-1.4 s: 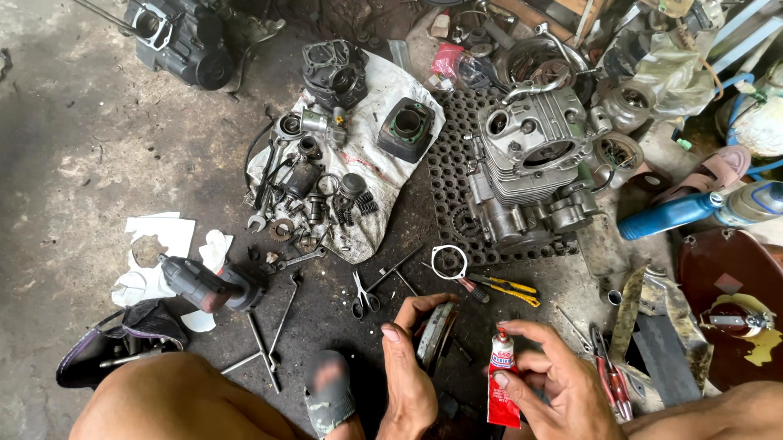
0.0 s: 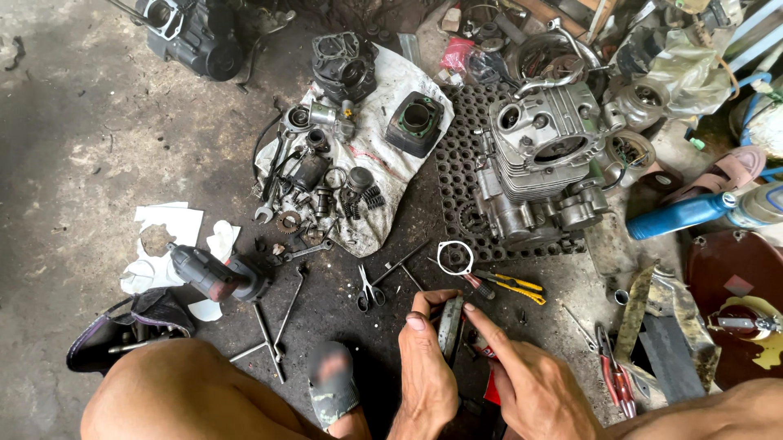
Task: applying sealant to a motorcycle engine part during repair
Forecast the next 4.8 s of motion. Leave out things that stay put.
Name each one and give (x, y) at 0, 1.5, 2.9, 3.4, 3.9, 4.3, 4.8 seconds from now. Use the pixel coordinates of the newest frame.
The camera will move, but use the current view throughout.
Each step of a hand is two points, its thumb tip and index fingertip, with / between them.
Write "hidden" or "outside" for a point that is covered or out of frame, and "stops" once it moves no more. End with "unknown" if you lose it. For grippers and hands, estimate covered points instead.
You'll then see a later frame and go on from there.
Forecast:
round metal engine cover: (450, 330) (459, 333) (455, 334) (462, 343) (458, 341) (457, 338) (453, 332)
red sealant tube: (492, 379) (498, 383) (498, 394) (499, 382) (498, 393) stops
left hand: (409, 321)/(460, 300) (424, 302)/(470, 310) (411, 327)/(469, 302) (420, 342)/(477, 310) (420, 331)/(471, 305) (421, 325)/(468, 304) (423, 321)/(464, 301)
right hand: (501, 365)/(473, 308) (499, 380)/(486, 317) (506, 375)/(482, 324) (502, 379)/(492, 320) (505, 371)/(479, 337) (505, 371)/(479, 337) (501, 378)/(479, 349)

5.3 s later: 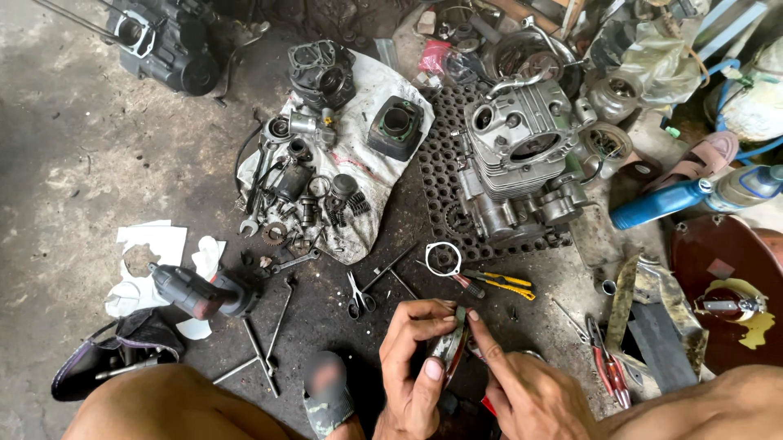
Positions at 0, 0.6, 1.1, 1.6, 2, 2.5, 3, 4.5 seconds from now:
round metal engine cover: (450, 347) (445, 352) (456, 360) (458, 358) (461, 361) (443, 352) (415, 338) (446, 340)
red sealant tube: (491, 401) (495, 390) (490, 398) (505, 437) (509, 429) (503, 399) (508, 385) (479, 399)
left hand: (433, 364)/(455, 327) (418, 375)/(449, 336) (432, 383)/(462, 342) (433, 380)/(464, 340) (436, 387)/(467, 343) (405, 356)/(437, 326) (361, 321)/(395, 299) (415, 364)/(445, 319)
right hand: (492, 375)/(473, 323) (496, 385)/(486, 323) (487, 403)/(473, 337) (507, 397)/(474, 373) (506, 387)/(476, 353) (497, 404)/(472, 337) (498, 379)/(495, 332) (479, 401)/(472, 315)

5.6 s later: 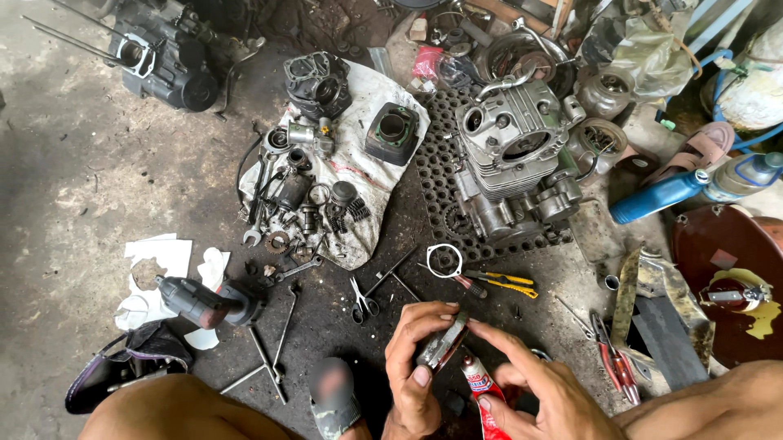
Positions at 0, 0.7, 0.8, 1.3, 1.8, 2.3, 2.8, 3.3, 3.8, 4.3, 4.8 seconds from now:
red sealant tube: (486, 396) (491, 398) (495, 391) (497, 394) (502, 385) (493, 402) (493, 398) (491, 403) (501, 375) (493, 392) (494, 382)
left hand: (420, 369)/(453, 327) (419, 369)/(451, 326) (422, 371)/(453, 330) (424, 377)/(463, 337) (428, 380)/(465, 334) (431, 371)/(457, 324) (432, 366)/(457, 323) (430, 363)/(457, 321) (432, 367)/(463, 325) (433, 360)/(459, 321) (433, 355)/(456, 318)
right hand: (490, 404)/(474, 320) (488, 396)/(472, 336) (493, 393)/(483, 323) (495, 393)/(481, 334) (501, 380)/(481, 342) (507, 379)/(464, 355) (504, 371)/(471, 337) (496, 378)/(466, 346) (506, 375)/(481, 328) (501, 382)/(462, 349) (504, 385)/(456, 357)

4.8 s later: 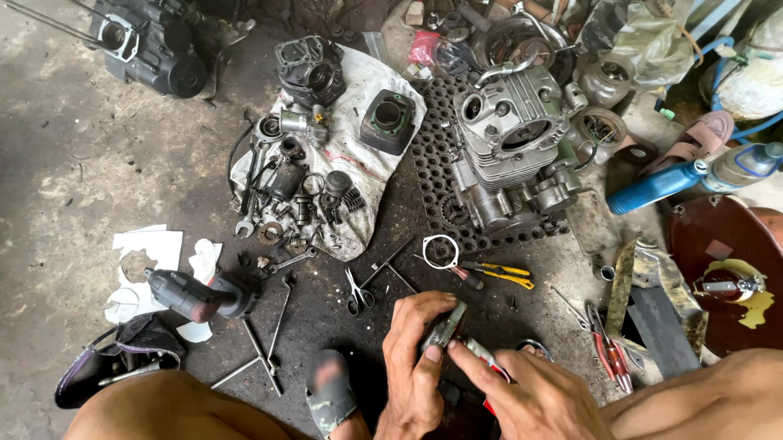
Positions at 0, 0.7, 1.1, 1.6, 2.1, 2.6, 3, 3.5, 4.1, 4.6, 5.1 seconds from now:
round metal engine cover: (443, 332) (441, 332) (434, 327) (437, 326) (438, 330) (449, 332) (429, 327) (436, 338) (425, 334) (429, 331) (412, 320)
red sealant tube: (492, 374) (489, 377) (494, 388) (471, 413) (464, 410) (478, 400) (488, 402) (467, 396) (475, 395) (476, 387) (502, 383)
left hand: (432, 348)/(455, 310) (417, 350)/(453, 313) (409, 333)/(435, 286) (398, 336)/(438, 290) (416, 347)/(455, 295) (417, 327)/(454, 274) (403, 345)/(442, 286) (415, 368)/(436, 283) (406, 362)/(420, 277) (410, 357)/(426, 278) (375, 327)/(396, 266)
right hand: (502, 377)/(454, 349) (488, 377)/(467, 316) (492, 392)/(475, 299) (468, 439)/(471, 312) (473, 425)/(466, 318) (476, 412)/(456, 320) (491, 420)/(484, 297) (469, 411)/(474, 310) (485, 410)/(462, 314) (483, 399)/(460, 326) (498, 378)/(492, 316)

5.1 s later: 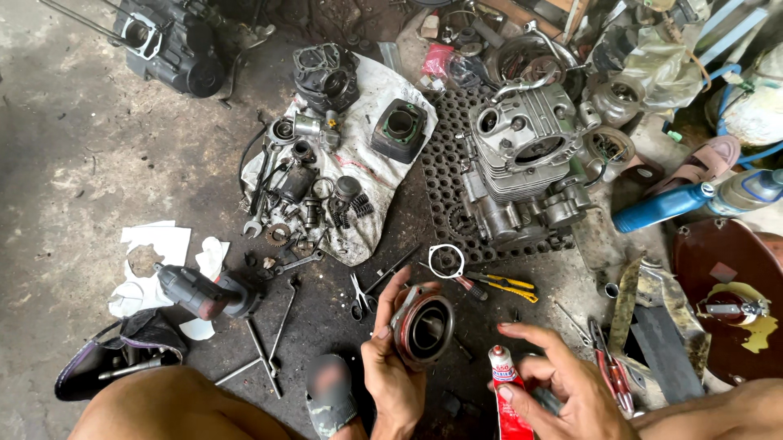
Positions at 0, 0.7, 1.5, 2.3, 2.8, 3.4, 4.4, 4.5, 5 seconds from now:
round metal engine cover: (423, 328) (424, 319) (450, 321) (454, 337) stops
red sealant tube: (509, 395) (502, 398) (498, 361) (480, 400) (495, 391) (488, 400) (491, 402) (490, 402) (478, 393)
left hand: (387, 332)/(408, 273) (381, 320)/(414, 277) (406, 311)/(450, 287) (419, 358)/(463, 310) (418, 357)/(455, 305) (426, 368)/(465, 312) (430, 361)/(460, 304) (420, 358)/(453, 299) (424, 362)/(460, 303)
right hand: (505, 390)/(501, 327) (496, 397)/(485, 336) (495, 357)/(532, 281) (487, 411)/(487, 309) (497, 400)/(493, 301) (488, 411)/(487, 317) (494, 396)/(478, 348) (496, 401)/(484, 347) (478, 408)/(485, 313)

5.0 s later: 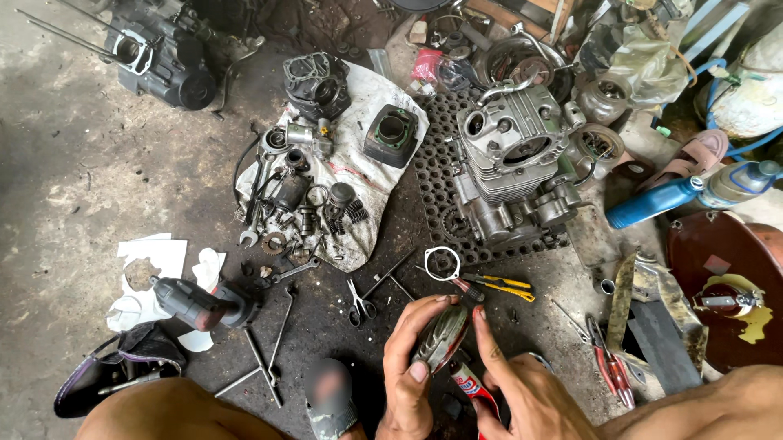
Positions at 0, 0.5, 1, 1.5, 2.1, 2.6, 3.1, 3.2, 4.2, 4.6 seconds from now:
red sealant tube: (476, 395) (491, 382) (474, 410) (484, 392) (476, 398) (489, 385) (470, 396) (469, 392) (491, 374) (485, 400)
left hand: (417, 366)/(451, 306) (410, 367)/(440, 305) (406, 368)/(438, 303) (416, 377)/(448, 309) (422, 362)/(441, 299) (416, 364)/(442, 300) (412, 365)/(440, 301) (409, 363)/(436, 300) (413, 365)/(438, 297) (416, 359)/(429, 294)
right hand: (477, 410)/(480, 315) (498, 389)/(471, 325) (478, 428)/(467, 334) (490, 399)/(479, 320) (488, 387)/(454, 360) (492, 383)/(482, 321) (475, 406)/(475, 319) (476, 406)/(467, 324) (492, 376)/(474, 314) (496, 369)/(464, 318)

